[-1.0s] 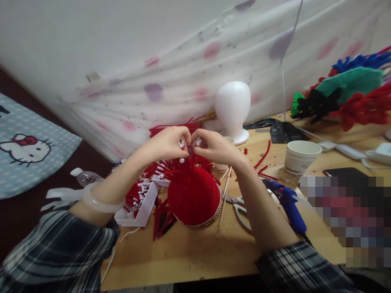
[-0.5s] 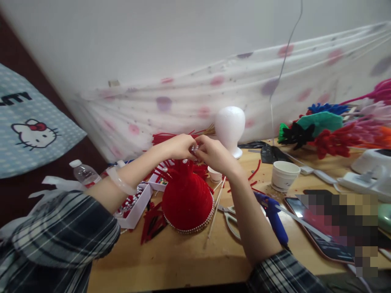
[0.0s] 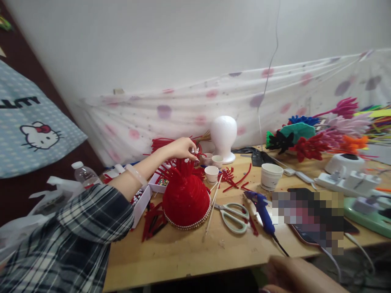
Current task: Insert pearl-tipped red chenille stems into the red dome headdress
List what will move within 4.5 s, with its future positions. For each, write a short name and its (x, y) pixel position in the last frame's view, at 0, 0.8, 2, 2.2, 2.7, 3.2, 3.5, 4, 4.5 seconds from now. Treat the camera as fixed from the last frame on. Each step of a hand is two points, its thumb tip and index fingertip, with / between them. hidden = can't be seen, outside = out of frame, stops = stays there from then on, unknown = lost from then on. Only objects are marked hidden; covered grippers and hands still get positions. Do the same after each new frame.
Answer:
blue hot glue gun: (261, 207) (245, 195) (205, 178) (206, 177) (206, 175) (207, 175) (226, 181) (270, 201) (268, 206)
right hand: (258, 273)/(272, 282) (234, 194)/(234, 197) (199, 180)/(202, 183) (199, 180)/(203, 182) (200, 177)/(203, 182) (201, 178)/(205, 183) (218, 183)/(224, 190) (257, 200)/(261, 209) (244, 242)/(252, 259)

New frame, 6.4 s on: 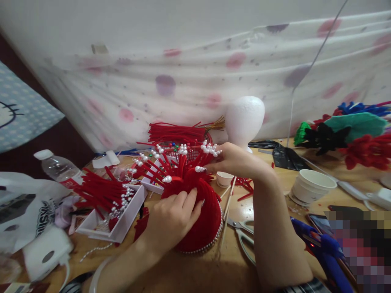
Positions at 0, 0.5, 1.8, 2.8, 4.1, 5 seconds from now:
left hand: (197, 201)/(196, 191) (195, 201)/(197, 190) (193, 202)/(195, 190) (185, 208)/(195, 192) stops
right hand: (204, 169)/(207, 171) (202, 171)/(201, 171) (198, 168)/(208, 171) (197, 173)/(200, 174) (197, 166)/(204, 170) (197, 163)/(204, 169)

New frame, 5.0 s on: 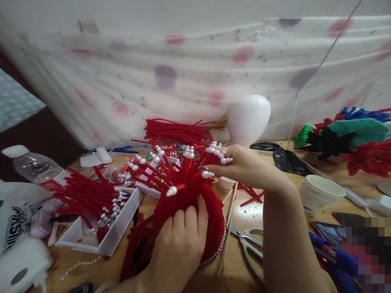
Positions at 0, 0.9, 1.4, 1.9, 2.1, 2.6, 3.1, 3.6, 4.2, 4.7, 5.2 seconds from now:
right hand: (204, 169)/(211, 175) (207, 170)/(210, 174) (208, 176)/(211, 174) (210, 177)/(214, 177) (209, 178)/(214, 177) (208, 180)/(208, 179) (204, 178)/(206, 179) (205, 176)/(206, 178) (207, 177)/(205, 180) (207, 173)/(209, 177) (202, 170)/(205, 173)

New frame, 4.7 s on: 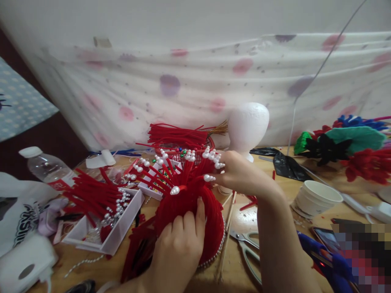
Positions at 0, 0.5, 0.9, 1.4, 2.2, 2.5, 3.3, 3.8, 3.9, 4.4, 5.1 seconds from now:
red dome headdress with pearl-tipped stems: (190, 218) (191, 218) (191, 219) (193, 226) (190, 230) (191, 228) (194, 224) (195, 225) (195, 225) (198, 228) (204, 226)
left hand: (185, 227)/(199, 199) (190, 223)/(201, 200) (193, 222)/(201, 200) (193, 219)/(202, 200) (157, 200)/(155, 207) (168, 186)/(166, 188) (165, 191)/(159, 197) (166, 192)/(160, 195) (166, 192)/(160, 191) (204, 167)/(209, 139) (216, 175)/(228, 164)
right hand: (207, 175)/(208, 179) (202, 172)/(205, 175) (203, 173)/(206, 176) (205, 173)/(210, 175) (211, 177)/(212, 183) (215, 177)/(214, 183) (208, 185)/(202, 177) stops

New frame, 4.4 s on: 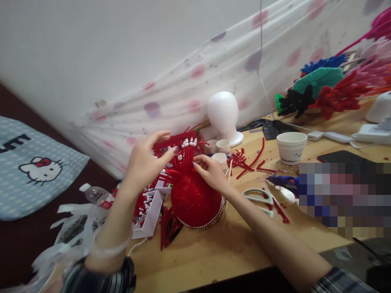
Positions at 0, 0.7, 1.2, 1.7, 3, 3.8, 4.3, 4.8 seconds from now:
left hand: (172, 152)/(171, 136) (195, 157)/(202, 147) (191, 155)/(201, 149) (189, 155)/(200, 149) (191, 155)/(200, 149) (185, 157)/(195, 150) (186, 155)/(195, 151) (187, 152)/(195, 146)
right hand: (195, 165)/(191, 163) (195, 165)/(193, 163) (195, 167)/(192, 167) (196, 168)/(192, 169) (192, 171)/(190, 173) (193, 172)/(192, 174) stops

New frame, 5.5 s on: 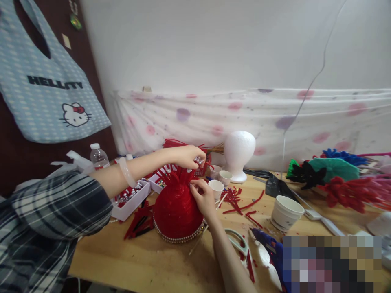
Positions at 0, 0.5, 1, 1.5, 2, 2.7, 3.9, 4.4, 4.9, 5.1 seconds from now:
left hand: (194, 164)/(200, 169) (194, 165)/(200, 169) (196, 168)/(204, 171) (163, 180)/(167, 174) (169, 190)/(164, 176) (165, 178)/(168, 178) (167, 184)/(171, 184) stops
right hand: (192, 185)/(188, 184) (192, 186)/(187, 182) (193, 184)/(189, 180) (193, 185)/(191, 183) (197, 187)/(194, 181) (186, 189)/(191, 174) (191, 182)/(186, 179) (190, 182)/(184, 179) (196, 183)/(190, 180) (197, 187)/(192, 183)

